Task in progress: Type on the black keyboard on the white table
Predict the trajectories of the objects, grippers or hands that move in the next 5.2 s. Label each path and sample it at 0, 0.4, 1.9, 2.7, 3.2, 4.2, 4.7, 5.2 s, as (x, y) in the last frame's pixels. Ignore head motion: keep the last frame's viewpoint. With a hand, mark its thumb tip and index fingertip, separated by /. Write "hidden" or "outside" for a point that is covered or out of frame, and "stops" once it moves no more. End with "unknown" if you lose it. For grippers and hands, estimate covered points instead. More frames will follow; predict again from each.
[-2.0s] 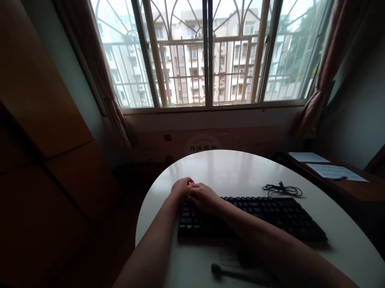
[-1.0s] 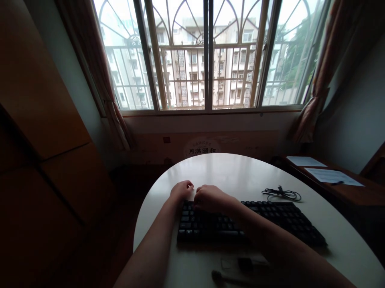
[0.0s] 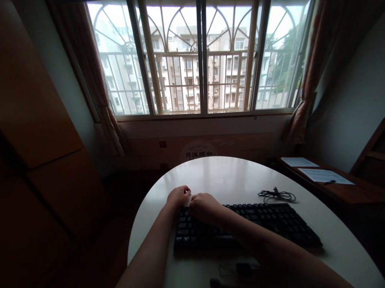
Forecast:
right hand: (193, 210)/(193, 212) (191, 217)/(194, 214) (195, 222)/(195, 221) (196, 222)/(196, 221) stops

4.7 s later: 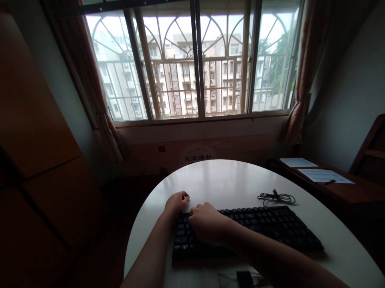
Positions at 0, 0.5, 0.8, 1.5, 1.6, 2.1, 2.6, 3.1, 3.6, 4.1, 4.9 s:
small dark cloth: hidden hidden hidden hidden hidden hidden (203, 237) (211, 234) (210, 235) (204, 239) (205, 239)
right hand: (197, 232)/(196, 228) (197, 231)/(196, 229) (197, 231)/(196, 229) (197, 230)/(196, 227) (197, 231)/(196, 228) (199, 227)/(195, 226) (198, 223)/(197, 226) (200, 222)/(195, 224) (204, 221)/(202, 222) (201, 225)/(200, 227) (201, 225)/(200, 226)

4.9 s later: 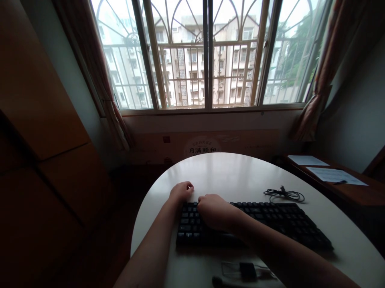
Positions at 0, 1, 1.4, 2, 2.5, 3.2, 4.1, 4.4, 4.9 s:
small dark cloth: (208, 228) (209, 227) (209, 224) hidden hidden hidden (206, 206) (206, 204) hidden
left hand: (192, 188)/(193, 189) (193, 188)/(193, 189) (191, 187)/(192, 188) (190, 185)/(191, 186) (194, 188)/(195, 190) (199, 190)/(199, 193) (202, 206)/(202, 204) (203, 205)/(202, 204) (202, 203)/(201, 202)
right hand: (205, 214)/(204, 215) (206, 214)/(205, 215) (205, 213)/(206, 213) (207, 213)/(204, 216) (207, 213)/(203, 214) (213, 211)/(209, 213) (211, 212)/(207, 211) stops

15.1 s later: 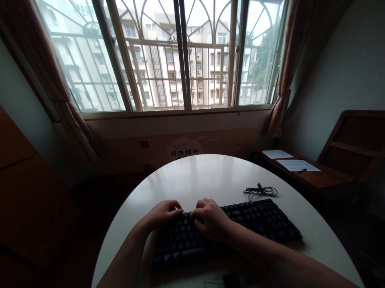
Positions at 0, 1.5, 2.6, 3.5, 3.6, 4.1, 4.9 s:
right hand: (196, 220)/(191, 222) (196, 223)/(190, 224) (193, 222)/(189, 222) (196, 223)/(192, 223) (198, 225)/(195, 227) (202, 222)/(199, 227) (204, 222)/(198, 211)

